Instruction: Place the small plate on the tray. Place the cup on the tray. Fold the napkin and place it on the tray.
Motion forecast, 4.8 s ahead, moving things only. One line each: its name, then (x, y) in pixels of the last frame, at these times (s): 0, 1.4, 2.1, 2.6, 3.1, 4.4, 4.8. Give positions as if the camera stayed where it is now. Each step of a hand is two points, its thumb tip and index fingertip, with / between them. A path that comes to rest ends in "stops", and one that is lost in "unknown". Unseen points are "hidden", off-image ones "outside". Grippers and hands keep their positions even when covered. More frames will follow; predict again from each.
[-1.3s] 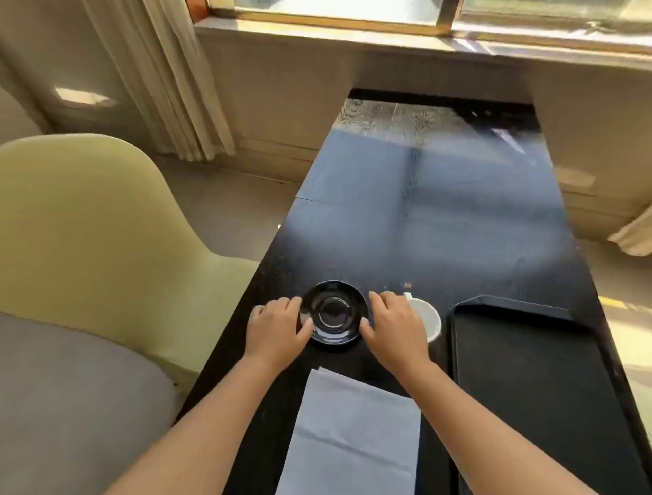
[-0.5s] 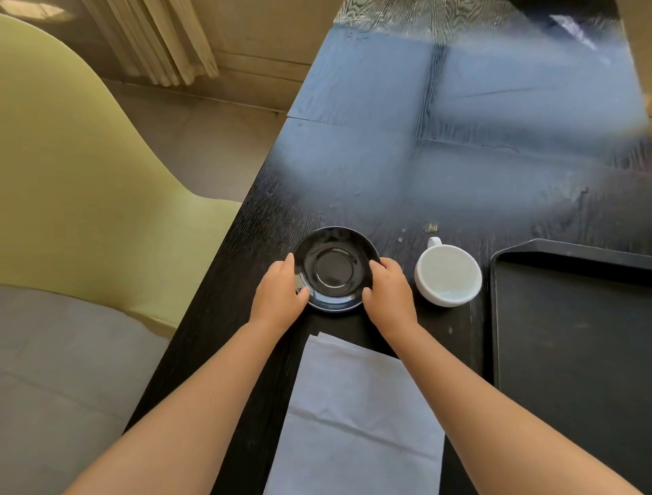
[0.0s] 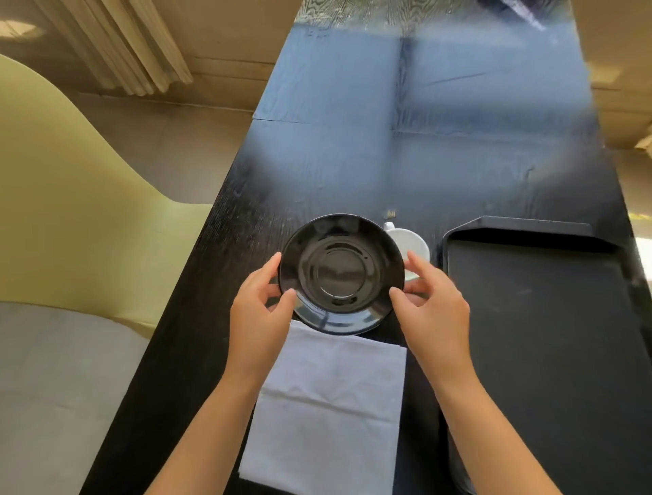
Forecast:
small black saucer: (341, 274) (510, 285) stops
white cup: (411, 251) (411, 251) (405, 255) (452, 306) (512, 442) (513, 450) (513, 450)
left hand: (295, 287)/(284, 249) (471, 286)/(460, 268) (391, 285)/(390, 262) (434, 349)/(429, 314) (481, 477)/(479, 445) (255, 477)/(253, 430) (251, 463)/(260, 424)
right hand: (395, 290)/(404, 250) (554, 303)/(555, 288) (425, 276)/(423, 258) (478, 343)/(478, 315) (543, 477)/(537, 450) outside/(377, 483) outside/(350, 479)

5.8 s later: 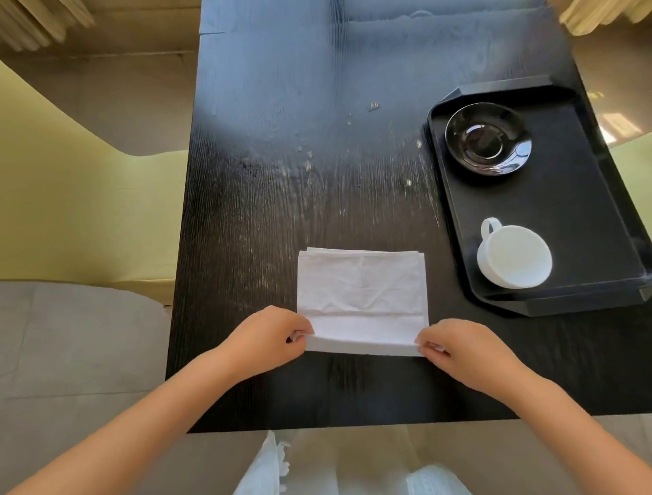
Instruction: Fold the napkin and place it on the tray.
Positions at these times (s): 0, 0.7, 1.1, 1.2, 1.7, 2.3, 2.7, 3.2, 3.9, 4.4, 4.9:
white cloth napkin: (363, 302) (361, 281) (362, 283) (362, 283) (361, 282) (356, 301) (356, 304) (369, 300) (531, 233) (601, 179) (570, 182)
left hand: (307, 332)/(318, 323) (336, 270)/(333, 233) (344, 291)/(341, 256) (330, 286)/(323, 252) (310, 282)/(286, 260) (310, 296)/(306, 290) (308, 302)/(312, 285) (300, 297)/(305, 287) (442, 199)/(454, 196) (595, 106)/(593, 116) (575, 160)/(563, 132)
right hand: (418, 342)/(417, 345) (387, 278)/(386, 247) (383, 287)/(390, 254) (399, 288)/(411, 252) (411, 286)/(437, 261) (412, 301)/(412, 298) (414, 294)/(420, 284) (437, 299)/(440, 292) (650, 254)/outside outside (592, 226)/(600, 215)

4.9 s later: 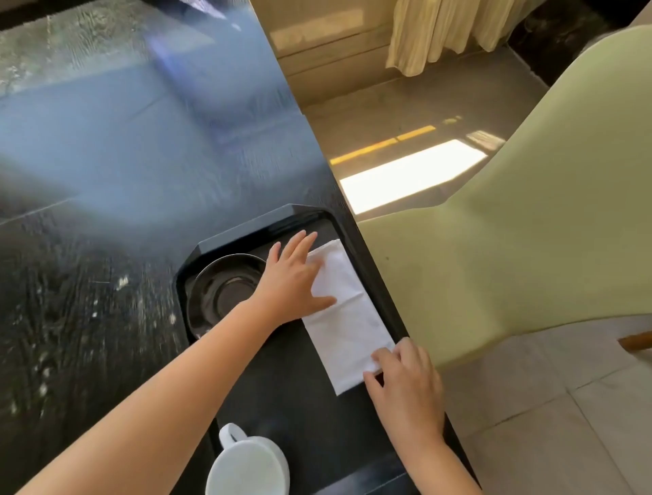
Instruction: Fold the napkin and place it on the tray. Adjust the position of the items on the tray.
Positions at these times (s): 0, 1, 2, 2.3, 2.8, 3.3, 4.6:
small black saucer: (230, 296) (230, 296) (237, 313) stops
white cup: (248, 472) (248, 472) (248, 472) (248, 472) (254, 477) (258, 428) (267, 419)
left hand: (334, 295)/(324, 260) (345, 320)/(335, 258) (225, 389)/(228, 365) (220, 407)/(219, 371) outside (236, 485)/(236, 475) (324, 337)/(331, 287)
right hand: (364, 379)/(372, 360) (360, 387)/(367, 350) (278, 349)/(272, 341) (281, 380)/(267, 358) (290, 486)/(285, 478) (279, 445)/(289, 444) (326, 376)/(327, 326)

